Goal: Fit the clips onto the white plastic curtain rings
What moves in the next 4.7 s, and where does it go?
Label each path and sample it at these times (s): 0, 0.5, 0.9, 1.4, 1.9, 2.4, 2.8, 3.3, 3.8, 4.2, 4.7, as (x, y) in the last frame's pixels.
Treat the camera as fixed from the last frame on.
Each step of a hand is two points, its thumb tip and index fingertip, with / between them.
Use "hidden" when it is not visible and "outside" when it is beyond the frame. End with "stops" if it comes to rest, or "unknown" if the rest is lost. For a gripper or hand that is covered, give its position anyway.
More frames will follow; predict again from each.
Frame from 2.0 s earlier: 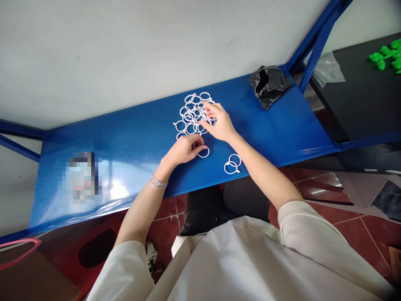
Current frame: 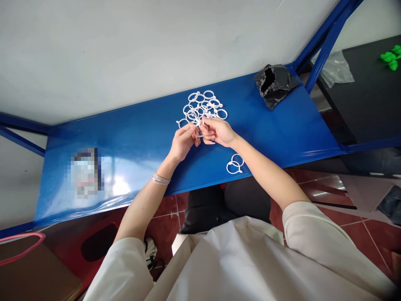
white plastic curtain ring: (200, 130) (203, 128) (210, 123) (214, 109) (212, 109) hidden hidden hidden hidden hidden hidden
white plastic curtain ring: (233, 167) (233, 167) (233, 167) (233, 167) (231, 162) (214, 146) (195, 129) (203, 135) (197, 129) (200, 124) (203, 128)
left hand: (197, 125)/(194, 136) (199, 126)/(194, 131) (199, 125)/(193, 129) (210, 136)/(204, 136) (229, 164)/(233, 158) (212, 141)/(210, 141) (201, 127)/(192, 131) (202, 128)/(195, 140) (196, 122)/(189, 139) (202, 127)/(203, 134) (208, 133)/(202, 137)
right hand: (199, 107)/(207, 131) (196, 119)/(195, 124) (200, 111)/(204, 120) (210, 97)/(217, 113) (204, 108)/(206, 105) (205, 105)/(206, 113) (194, 126)/(199, 129) (192, 131)/(202, 136) (190, 125)/(206, 131) (194, 122)/(200, 126) (198, 117)/(206, 130)

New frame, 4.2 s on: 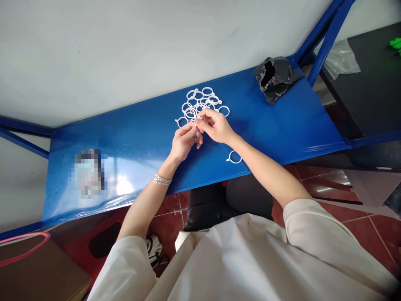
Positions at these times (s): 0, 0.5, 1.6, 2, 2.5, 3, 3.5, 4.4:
white plastic curtain ring: (199, 122) (201, 126) (196, 125) (198, 125) (189, 125) (183, 125) hidden hidden
white plastic curtain ring: (236, 156) (236, 156) (236, 156) (236, 156) (236, 156) (233, 156) (213, 137) (203, 134)
left hand: (200, 125)/(202, 132) (207, 131)/(201, 135) (194, 120)/(195, 130) (196, 121)/(196, 131) (194, 120)/(192, 127) (191, 120)/(185, 126) (198, 123)/(193, 126) (208, 137)/(198, 142)
right hand: (192, 120)/(199, 123) (196, 115)/(205, 128) (195, 109)/(198, 119) (194, 111)/(203, 123) (208, 141)/(219, 135) (227, 158)/(227, 153) (210, 132)/(213, 132) (198, 143)/(214, 137)

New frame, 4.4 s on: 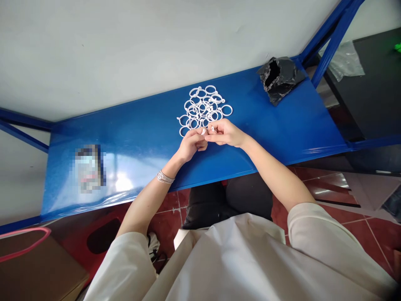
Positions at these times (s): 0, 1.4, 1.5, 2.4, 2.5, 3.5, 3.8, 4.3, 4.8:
pile of white curtain rings: (204, 108) (204, 108) (204, 108) (204, 108) (204, 108) (197, 109) (194, 113) (206, 126) (217, 132)
left hand: (211, 135)/(200, 140) (215, 134)/(210, 133) (213, 132)/(209, 132) (204, 123)/(201, 120) (205, 125)/(203, 119) (207, 132)/(194, 110) (206, 137)/(189, 103) (214, 152)/(207, 110) (219, 154)/(210, 114)
right hand: (201, 141)/(217, 136) (206, 118)/(211, 124) (206, 117)/(210, 122) (201, 128)/(204, 128) (202, 128)/(206, 129) (199, 110)/(203, 87) (191, 118)/(189, 98) (206, 142)/(200, 123) (209, 112)/(205, 114)

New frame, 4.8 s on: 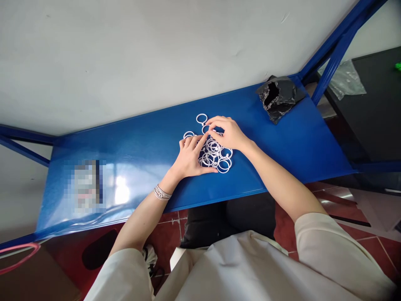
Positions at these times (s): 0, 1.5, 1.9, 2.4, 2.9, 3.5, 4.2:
pile of white curtain rings: (214, 155) (212, 165) stops
white plastic curtain ring: (208, 130) (203, 144) (202, 146) (202, 152) (192, 146) (188, 147) (179, 145)
left hand: (218, 173)/(209, 132) (205, 146)/(201, 147) (205, 147)/(203, 152) (200, 154)/(195, 160) (195, 143)/(191, 154) (190, 139)/(196, 141) (180, 133)/(189, 131)
right hand: (208, 130)/(204, 131) (198, 147)/(197, 142) (196, 150)/(203, 146) (191, 156)/(193, 157) (197, 149)/(196, 141) (194, 152)/(198, 143) (227, 111)/(228, 113)

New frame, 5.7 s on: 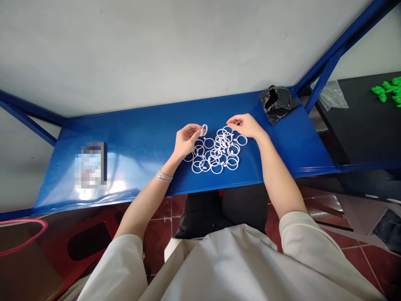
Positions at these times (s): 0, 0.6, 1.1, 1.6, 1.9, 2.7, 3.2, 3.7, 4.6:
white plastic curtain ring: (204, 130) (199, 124) (196, 115) stops
white plastic curtain ring: (228, 130) (227, 125) (218, 127) (209, 136) (207, 138) (204, 140) (207, 134) (205, 136) (201, 137)
left hand: (203, 130)/(202, 129) (200, 137)/(205, 127) (202, 134)/(205, 127) (209, 135)/(208, 135) (208, 140)/(207, 139) (202, 141)/(202, 143) (209, 136)/(209, 131) (205, 132)/(203, 132) (202, 129)/(198, 132)
right hand: (227, 125)/(226, 124) (226, 120)/(225, 121) (215, 126)/(213, 120) (206, 136)/(209, 136) (207, 139)/(208, 139) (207, 140)/(205, 142) (208, 133)/(209, 132) (209, 132)/(210, 132) (212, 131)/(211, 132)

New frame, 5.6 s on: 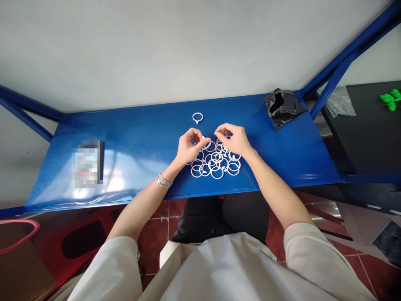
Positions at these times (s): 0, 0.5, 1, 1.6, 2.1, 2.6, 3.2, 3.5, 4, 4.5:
left hand: (211, 138)/(201, 139) (210, 138)/(201, 137) (214, 143)/(209, 141) (211, 141)/(209, 140) (211, 141)/(209, 141) (211, 141)/(209, 141) (211, 143)/(208, 143) (211, 144)/(209, 142) (210, 140)/(210, 137) (208, 138)/(208, 136)
right hand: (215, 132)/(215, 135) (217, 130)/(217, 132) (210, 142)/(211, 144) (211, 141)/(212, 143) (208, 142)/(213, 142) (209, 141)/(213, 142) (211, 143)/(213, 145) (210, 142)/(213, 145) (207, 141)/(214, 143) (211, 139)/(214, 141)

